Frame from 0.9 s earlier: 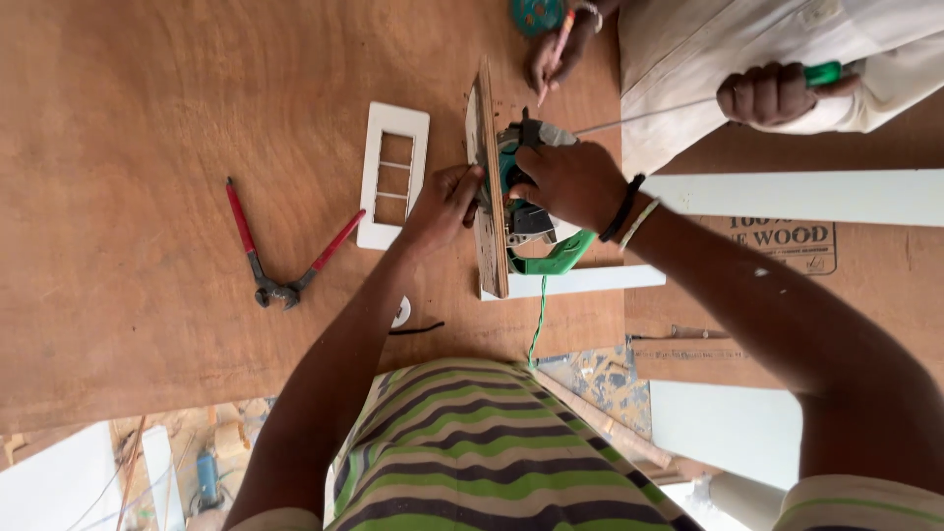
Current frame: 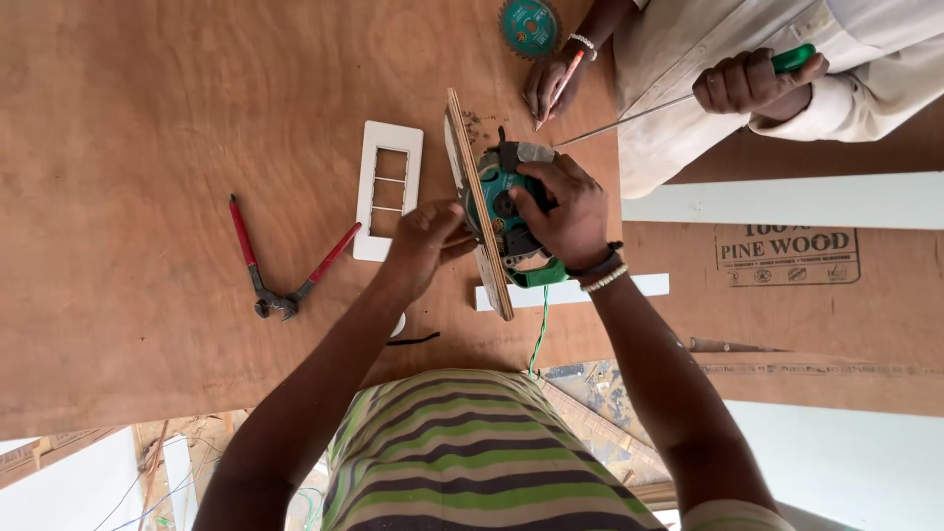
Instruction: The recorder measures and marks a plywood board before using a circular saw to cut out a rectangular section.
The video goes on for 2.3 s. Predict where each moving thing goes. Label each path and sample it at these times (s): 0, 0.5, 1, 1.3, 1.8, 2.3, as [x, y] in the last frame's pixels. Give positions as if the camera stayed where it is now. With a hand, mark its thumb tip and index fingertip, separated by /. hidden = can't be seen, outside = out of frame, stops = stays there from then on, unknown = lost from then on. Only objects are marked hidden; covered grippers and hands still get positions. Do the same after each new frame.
green circular saw with plywood base: [516, 211] [517, 221] [518, 221] [519, 209] [503, 206] [494, 205]
teal circular saw blade: [499, 199] [501, 211] [500, 208] [413, 210] [367, 89] [368, 53]
left hand: [456, 209]/[462, 208] [459, 215]/[469, 218] [455, 206]/[464, 206] [361, 208]/[372, 203] [332, 98]/[331, 92] [515, 91]/[519, 28]
right hand: [515, 188]/[529, 168] [511, 207]/[543, 206] [548, 183]/[555, 201] [545, 176]/[557, 198] [521, 186]/[539, 198] [507, 198]/[524, 210]

